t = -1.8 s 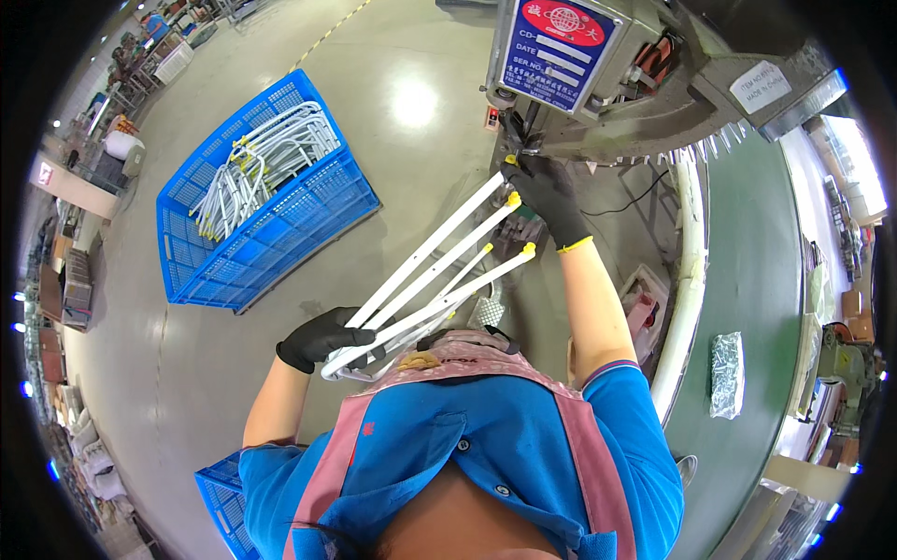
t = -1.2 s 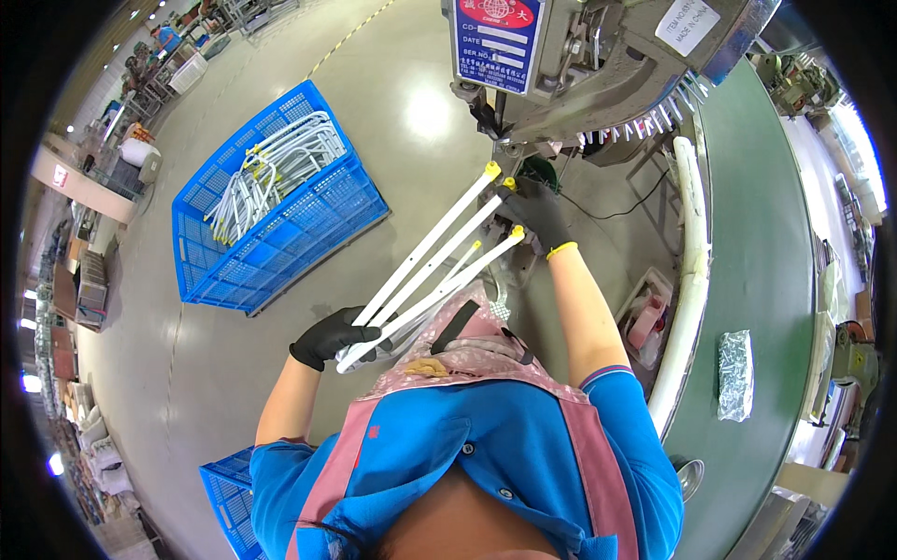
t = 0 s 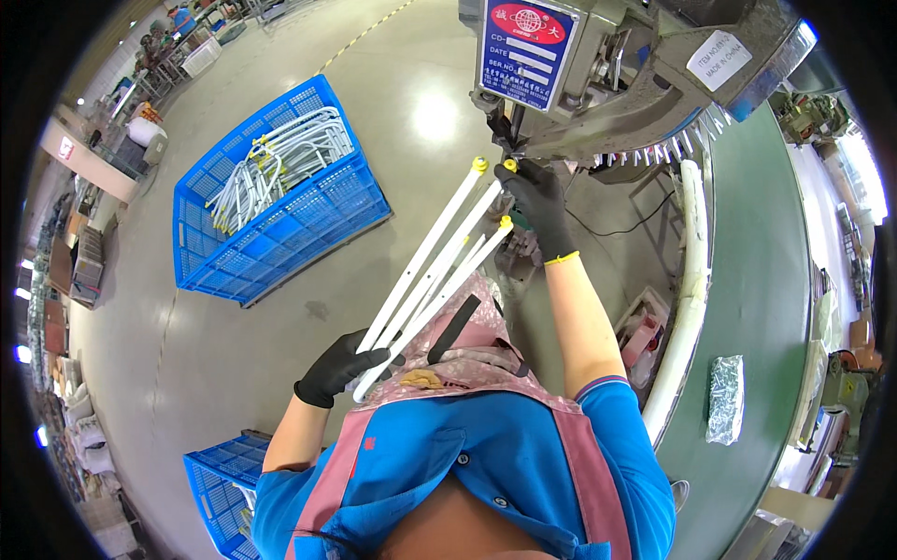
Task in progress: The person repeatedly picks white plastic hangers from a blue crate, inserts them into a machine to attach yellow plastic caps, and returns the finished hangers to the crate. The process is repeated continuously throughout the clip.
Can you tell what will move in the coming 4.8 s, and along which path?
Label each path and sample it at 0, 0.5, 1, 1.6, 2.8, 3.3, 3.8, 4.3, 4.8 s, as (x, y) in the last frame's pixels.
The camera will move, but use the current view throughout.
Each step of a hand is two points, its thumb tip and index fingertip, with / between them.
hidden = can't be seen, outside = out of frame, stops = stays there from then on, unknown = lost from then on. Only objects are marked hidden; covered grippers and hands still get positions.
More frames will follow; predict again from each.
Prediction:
bunch of white U-shaped tubes with yellow caps: (432, 276) (425, 282) (423, 287) (425, 285) (421, 278) (413, 285) (409, 284) (384, 273) (312, 238)
left hand: (387, 353)/(394, 340) (382, 354)/(390, 349) (384, 353)/(390, 353) (383, 367)/(391, 352) (399, 358)/(399, 338) (372, 355)/(378, 346) (371, 348)/(377, 338) (352, 341)/(360, 324) (278, 238)/(295, 186)
right hand: (503, 174)/(505, 167) (500, 171)/(498, 164) (495, 182)/(497, 179) (500, 221)/(504, 223) (489, 169)/(494, 170) (487, 175)/(484, 179) (498, 200)/(505, 197) (492, 271)/(490, 269) (433, 326)/(410, 348)

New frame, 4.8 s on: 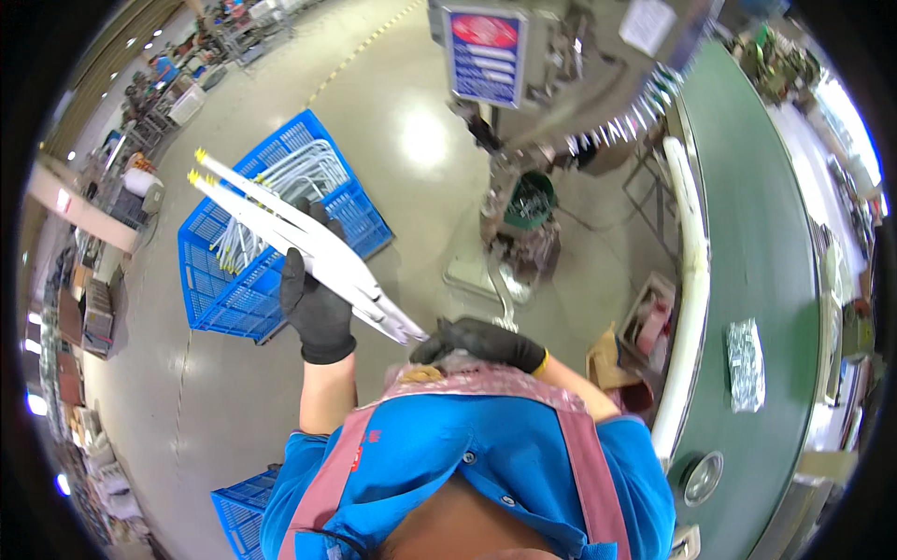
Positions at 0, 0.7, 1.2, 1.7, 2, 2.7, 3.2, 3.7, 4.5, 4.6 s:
bunch of white U-shaped tubes with yellow caps: (320, 255) (297, 296) (324, 301) (387, 277) (387, 288) (420, 278) (424, 288) (423, 304) (438, 296) (438, 296)
left hand: (288, 255)/(298, 208) (192, 360)/(200, 316) (272, 338)/(285, 330) (355, 340)/(372, 322) (338, 364)/(351, 343) (359, 343)/(366, 329) (369, 348)/(377, 335) (365, 353)/(376, 341) (389, 372)/(395, 354) (388, 371)/(395, 355)
right hand: (443, 328)/(424, 353) (462, 217)/(407, 214) (316, 284)/(299, 298) (355, 367)/(343, 367) (451, 265)/(452, 245) (502, 179)/(510, 168) (497, 177)/(503, 169) (494, 186)/(495, 188) (508, 210)/(508, 200) (507, 209)/(507, 200)

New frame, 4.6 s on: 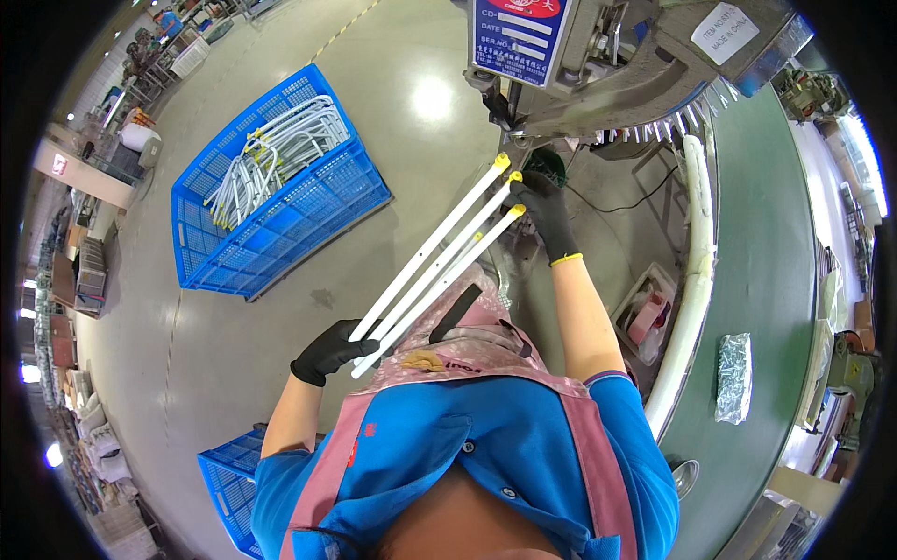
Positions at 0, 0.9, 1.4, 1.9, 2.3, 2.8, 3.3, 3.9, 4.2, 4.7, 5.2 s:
bunch of white U-shaped tubes with yellow caps: (435, 273) (434, 272) (423, 270) (426, 275) (421, 282) (421, 274) (425, 269) (403, 254) (405, 262) (409, 263) (401, 273)
left hand: (377, 349)/(385, 331) (382, 349)/(388, 341) (379, 341)/(384, 339) (391, 342)/(397, 338) (384, 348)/(390, 340) (379, 357)/(384, 340) (380, 355)/(388, 339) (372, 341)/(376, 330) (372, 350)/(376, 335) (376, 344)/(381, 331) (363, 343)/(367, 331)
right hand: (515, 187)/(516, 177) (513, 174)/(515, 167) (502, 155)/(504, 144) (498, 148)/(499, 142) (486, 148)/(486, 156) (504, 194)/(507, 191) (509, 192)/(509, 191) (498, 153)/(501, 144) (496, 160)/(503, 149) (501, 156)/(506, 150) (485, 158)/(489, 160)

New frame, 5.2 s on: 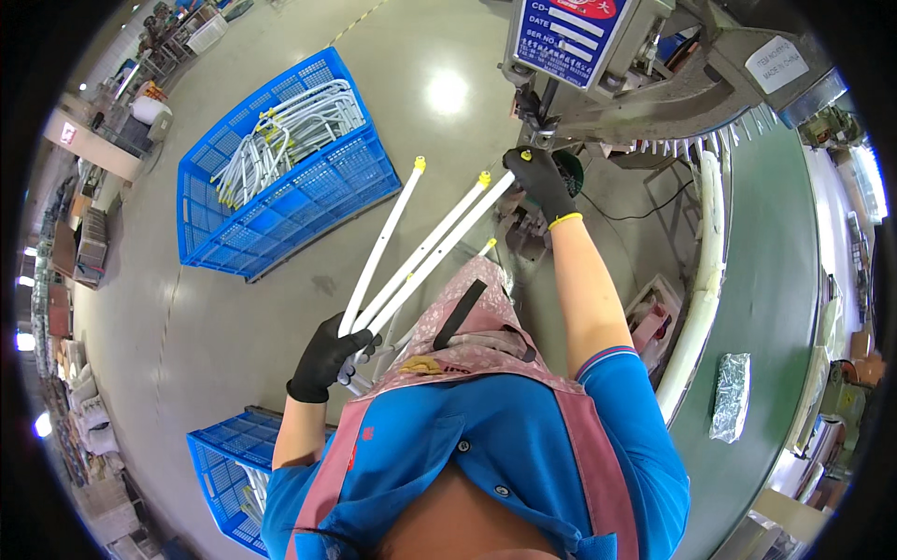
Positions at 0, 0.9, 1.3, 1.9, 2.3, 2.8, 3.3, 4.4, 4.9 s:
bunch of white U-shaped tubes with yellow caps: (412, 266) (394, 271) (268, 343) (227, 463) outside outside (354, 523) hidden hidden
left hand: (368, 335)/(372, 323) (382, 346)/(381, 314) (307, 373)/(289, 341) (207, 509)/(197, 491) outside outside (378, 521)/(380, 523) (275, 293)/(278, 290) (263, 208)/(245, 225)
right hand: (507, 156)/(510, 158) (522, 239)/(513, 241) (446, 268)/(445, 273) (300, 418)/(303, 424) (329, 554)/(331, 547) (343, 556)/(335, 551) (309, 452)/(313, 440) (365, 248)/(370, 252) (361, 216)/(367, 220)

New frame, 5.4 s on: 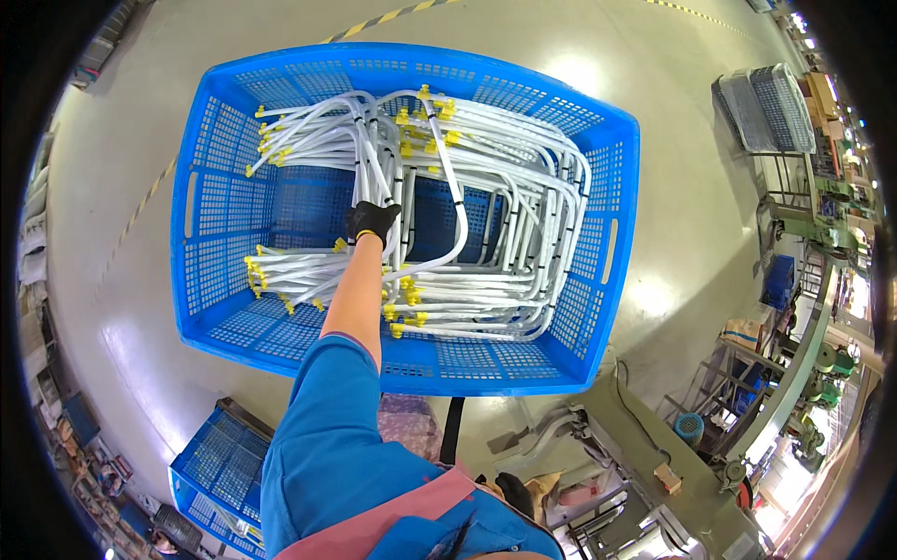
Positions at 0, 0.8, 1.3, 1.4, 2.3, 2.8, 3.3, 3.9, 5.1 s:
bunch of white U-shaped tubes with yellow caps: (367, 193) (247, 291) outside outside outside outside outside outside outside
left hand: (397, 211)/(368, 212) (285, 377)/(288, 347) outside outside outside outside outside outside outside
right hand: (499, 483)/(499, 477) (502, 478)/(504, 471) (596, 559)/(552, 531) outside/(579, 558) outside outside outside outside outside/(628, 553)

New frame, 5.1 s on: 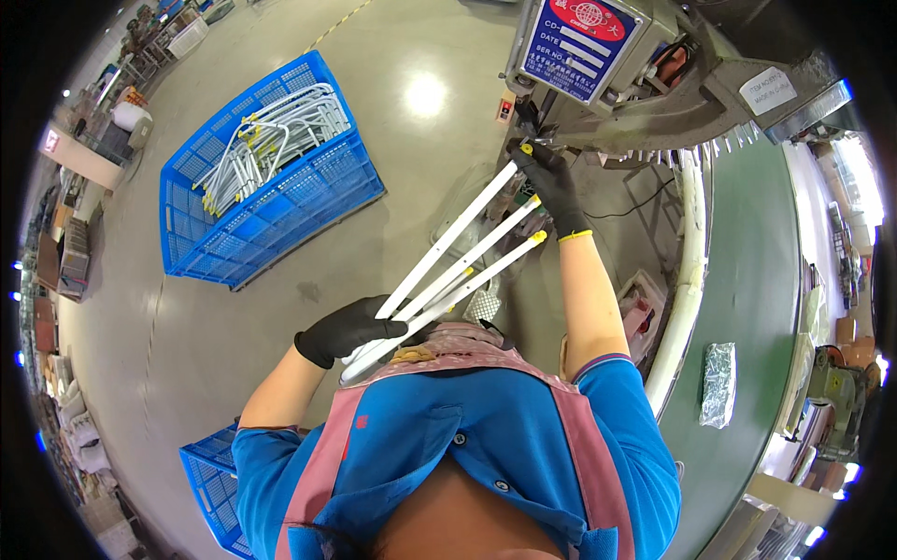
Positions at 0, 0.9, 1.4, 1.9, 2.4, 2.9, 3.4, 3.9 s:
left hand: (408, 331)/(420, 308) (406, 327)/(413, 316) (405, 332)/(412, 320) (409, 330)/(413, 317) (412, 334)/(417, 323) (404, 339)/(408, 326) (405, 336)/(408, 327) (398, 343)/(403, 338)
right hand: (515, 154)/(512, 147) (507, 161)/(507, 158) (524, 183)/(523, 181) (523, 175)/(526, 170) (528, 175)/(528, 175) (515, 152)/(512, 148) stops

